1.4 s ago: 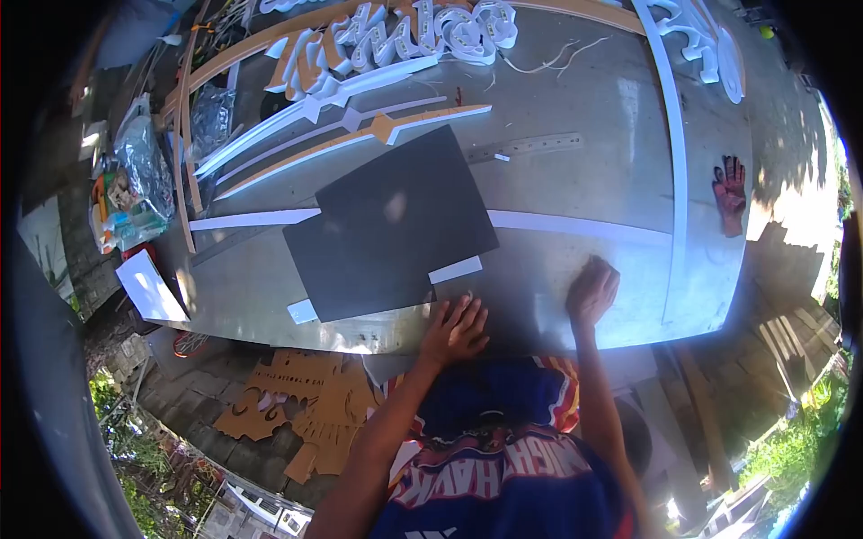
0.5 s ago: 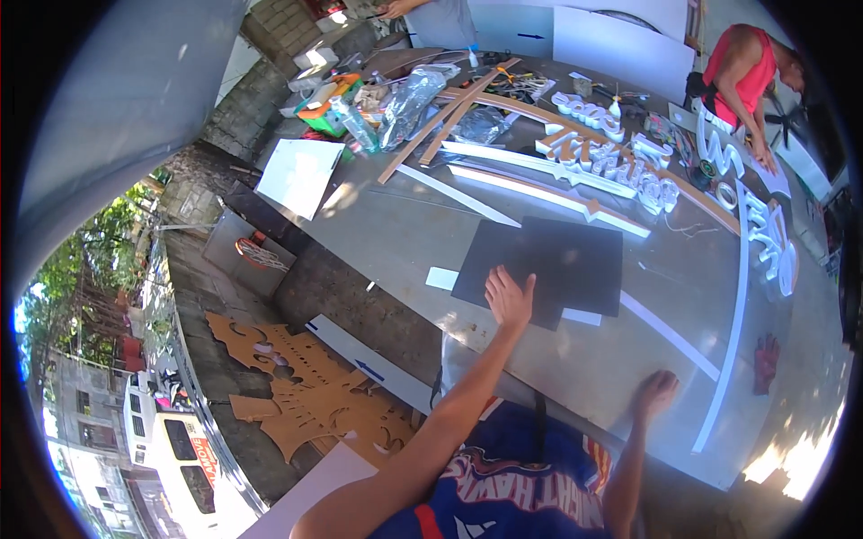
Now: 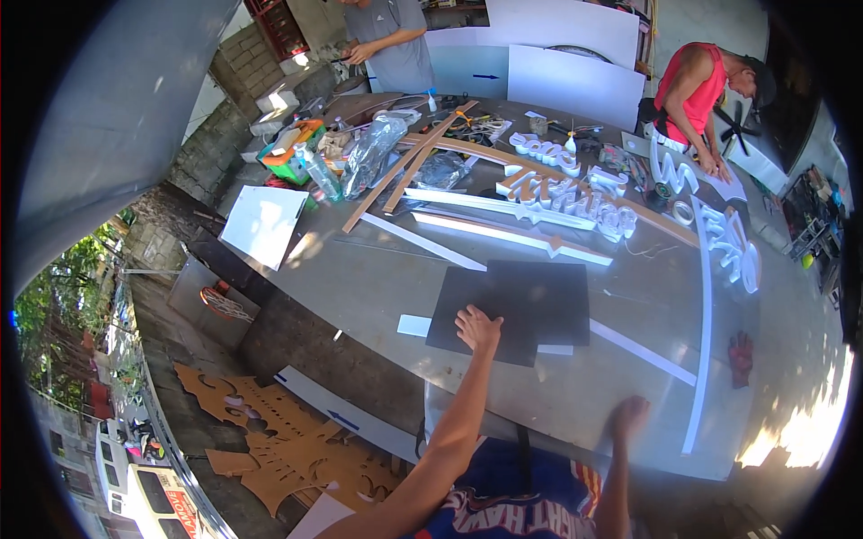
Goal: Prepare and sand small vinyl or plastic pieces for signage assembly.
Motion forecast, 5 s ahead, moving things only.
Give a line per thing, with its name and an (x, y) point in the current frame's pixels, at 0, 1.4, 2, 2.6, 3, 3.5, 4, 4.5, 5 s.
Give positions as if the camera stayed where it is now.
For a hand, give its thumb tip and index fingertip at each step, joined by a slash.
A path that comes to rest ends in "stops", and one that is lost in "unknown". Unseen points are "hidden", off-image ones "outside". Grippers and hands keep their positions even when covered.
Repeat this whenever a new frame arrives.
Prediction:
dark gray sandpaper sheet with yellow backing: (539, 302) (534, 331) (572, 354) (584, 363) (591, 372) (589, 373) (588, 378) (585, 380) (588, 387)
dark gray sandpaper sheet: (481, 315) (481, 340) (504, 336) stops
left hand: (504, 318)/(473, 309) (519, 356)/(491, 341) (545, 360)/(546, 351) (547, 378)/(545, 336) (550, 375)/(544, 347) (545, 378)/(544, 358) (546, 371)/(542, 353) (544, 373)/(542, 351) (549, 374)/(549, 356)
right hand: (632, 400)/(634, 399) (544, 357)/(582, 352) (581, 391)/(577, 365) (572, 417)/(585, 369) (580, 424)/(590, 380) (624, 382)/(634, 359) (626, 381)/(632, 366) (626, 372)/(634, 364) (632, 372)/(634, 368)

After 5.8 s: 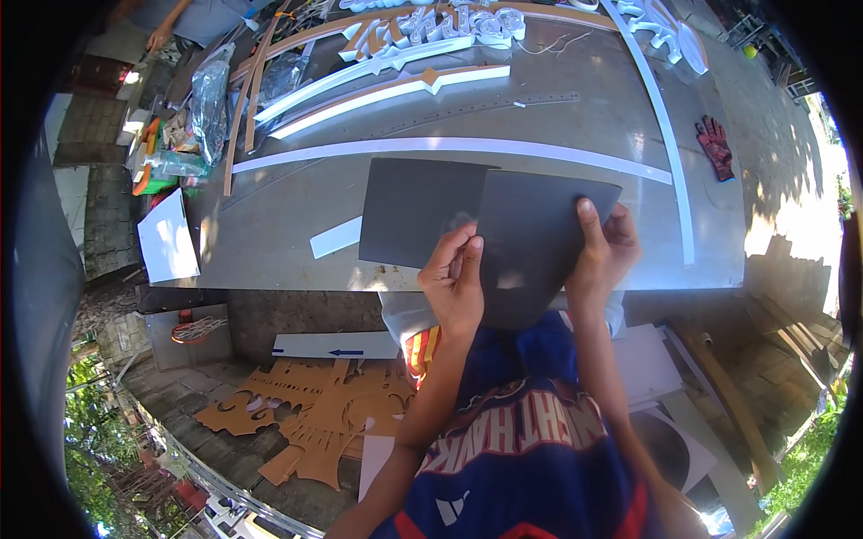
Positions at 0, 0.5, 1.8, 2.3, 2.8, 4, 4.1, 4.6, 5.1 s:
dark gray sandpaper sheet with yellow backing: (538, 244) (524, 246) (426, 226) (393, 229) (378, 232) (459, 209) (493, 214) (515, 221) (511, 222)
left hand: (475, 239)/(472, 224) (467, 238)/(462, 223) (368, 260)/(362, 247) (337, 278)/(335, 264) (330, 291)/(327, 276) (407, 213)/(397, 191) (449, 210)/(439, 192) (485, 215)/(477, 200) (486, 221)/(477, 201)
right hand: (582, 197)/(590, 197) (592, 193)/(587, 192) (478, 175)/(480, 165) (459, 192)/(460, 185) (456, 226)/(462, 221) (517, 252)/(520, 225) (532, 243)/(552, 213) (521, 218)/(545, 189) (511, 202)/(539, 174)

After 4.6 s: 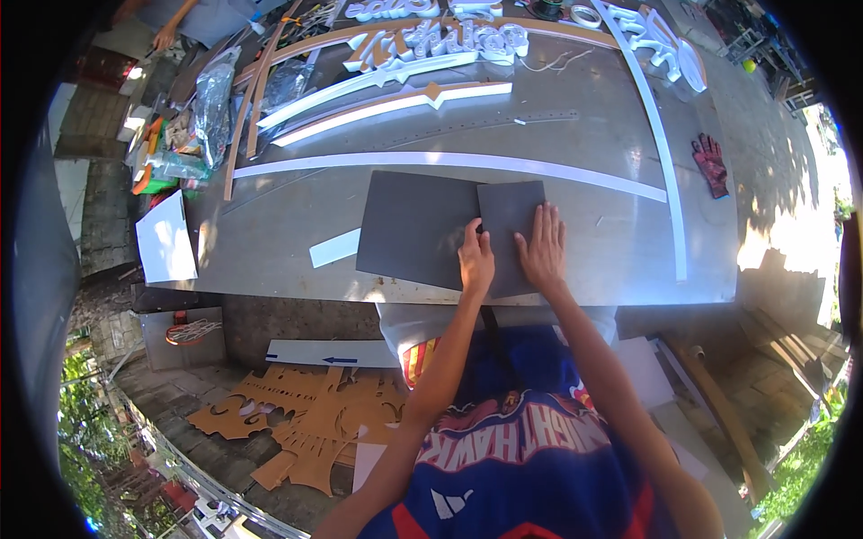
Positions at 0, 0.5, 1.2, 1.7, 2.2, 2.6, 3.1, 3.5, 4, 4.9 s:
dark gray sandpaper sheet with yellow backing: (514, 237) (510, 238) (514, 238) (504, 240) (514, 238) (513, 242) (525, 239) (508, 232) (481, 250) (549, 366)
left hand: (485, 231)/(477, 215) (485, 236)/(477, 216) (485, 239)/(477, 219) (478, 239)/(472, 222) (482, 242)/(475, 223) (482, 245)/(476, 229) (501, 234)/(489, 219) (471, 235)/(455, 209) (434, 256)/(411, 234) (530, 319)/(518, 296)
right hand: (520, 234)/(544, 206) (511, 218)/(538, 191) (510, 220)/(540, 190) (498, 240)/(530, 204) (508, 284)/(534, 240) (511, 303)/(529, 253) (528, 282)/(542, 242) (569, 175)/(560, 166) (545, 179)/(545, 187) (540, 338)/(517, 285)

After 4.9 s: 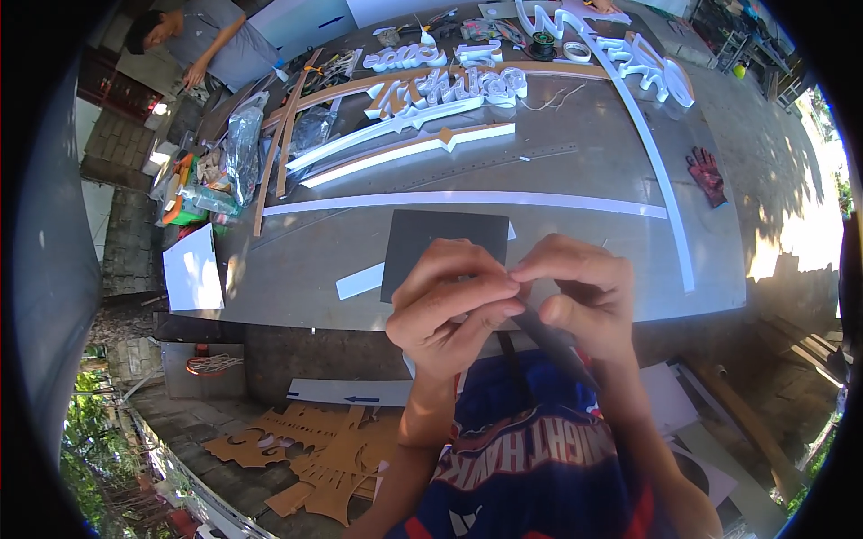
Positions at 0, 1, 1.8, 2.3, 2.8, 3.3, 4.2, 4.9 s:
dark gray sandpaper sheet with yellow backing: (546, 337) (536, 307) (527, 303) (524, 303) (517, 310) (528, 329) (537, 322) (540, 329)
left hand: (528, 303)/(514, 279) (542, 302)/(525, 257) (540, 308)/(528, 284) (535, 276)/(517, 264) (517, 277)/(501, 265) (537, 272)/(518, 270) (537, 293)/(532, 269) (524, 325)/(518, 289)
right hand: (534, 309)/(512, 268) (550, 303)/(544, 256) (525, 306)/(540, 289) (531, 278)/(547, 264) (519, 282)/(540, 265) (526, 312)/(543, 267) (559, 298)/(560, 271) (563, 328)/(576, 292)

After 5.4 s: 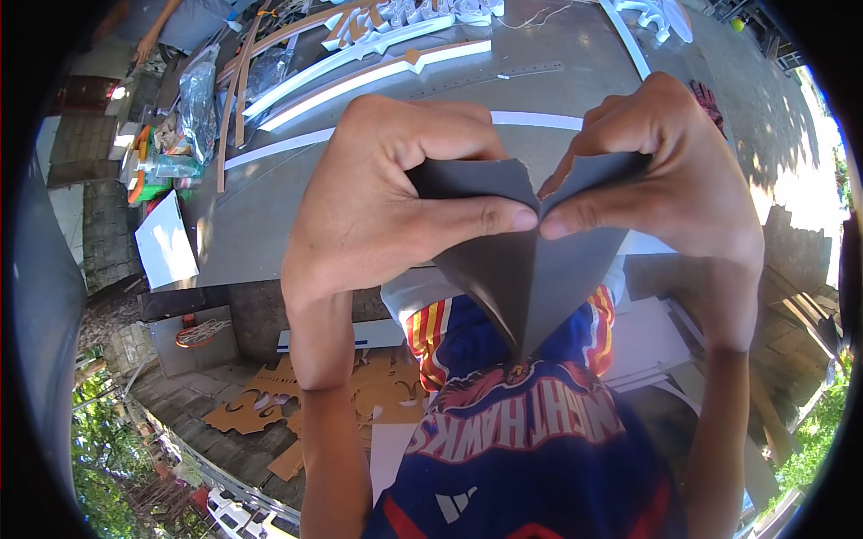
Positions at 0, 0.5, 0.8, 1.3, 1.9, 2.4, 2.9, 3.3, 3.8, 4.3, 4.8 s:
dark gray sandpaper sheet with yellow backing: (531, 256) (528, 266) (524, 258) (477, 206) (500, 177) (541, 236) (538, 245) (536, 244) (523, 236) (541, 228) (542, 242)
left hand: (510, 227)/(498, 194) (515, 248)/(504, 222) (509, 226)/(506, 200) (456, 167)/(448, 150) (429, 245)/(411, 214) (508, 187)/(498, 135) (548, 183)/(540, 156) (547, 182)/(537, 163) (536, 210)/(538, 189) (532, 198)/(545, 176) (522, 205)/(538, 188)
right hand: (554, 240)/(569, 198) (566, 247)/(563, 203) (561, 238)/(563, 188) (562, 123)/(585, 24) (609, 139)/(591, 125) (570, 202)/(583, 186) (562, 186)/(558, 170) (559, 185)/(556, 170) (570, 202)/(566, 184) (585, 189)/(575, 179) (558, 204)/(558, 195)

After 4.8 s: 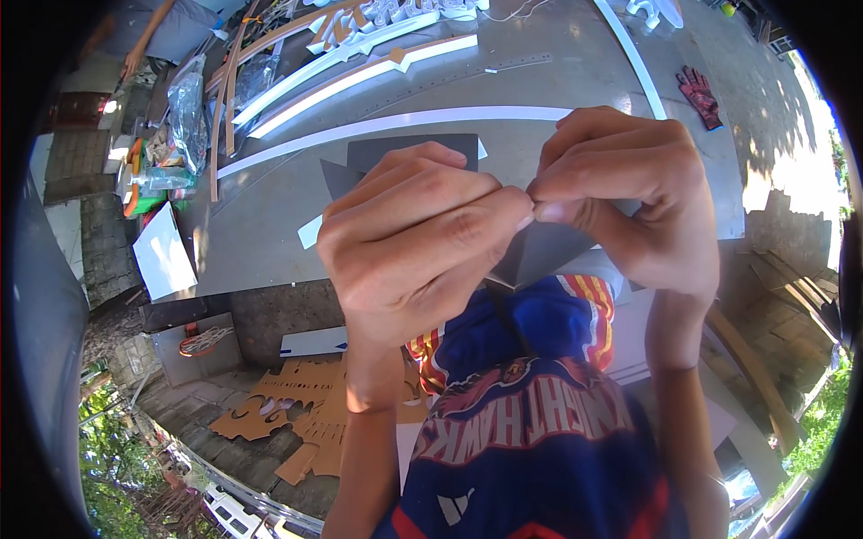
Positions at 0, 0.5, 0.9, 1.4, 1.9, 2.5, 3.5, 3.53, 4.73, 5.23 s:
dark gray sandpaper sheet with yellow backing: (529, 248) (527, 272) (522, 283) (531, 283) (535, 294) (538, 297) (535, 279) (536, 276) (499, 201) (507, 206)
left hand: (506, 209)/(521, 192) (525, 221)/(512, 186) (529, 227)/(507, 202) (524, 226)/(507, 204) (525, 219)/(511, 202) (523, 280)/(508, 237) (526, 250)/(512, 217) (525, 249)/(512, 215) (483, 167)/(473, 137) (492, 173)/(494, 149)
right hand: (546, 206)/(545, 196) (543, 245)/(548, 196) (532, 244)/(549, 199) (554, 251)/(558, 211) (558, 251)/(568, 213) (570, 284)/(574, 241) (586, 280)/(576, 227) (586, 277)/(575, 223) (510, 176)/(506, 154) (515, 178)/(513, 155)

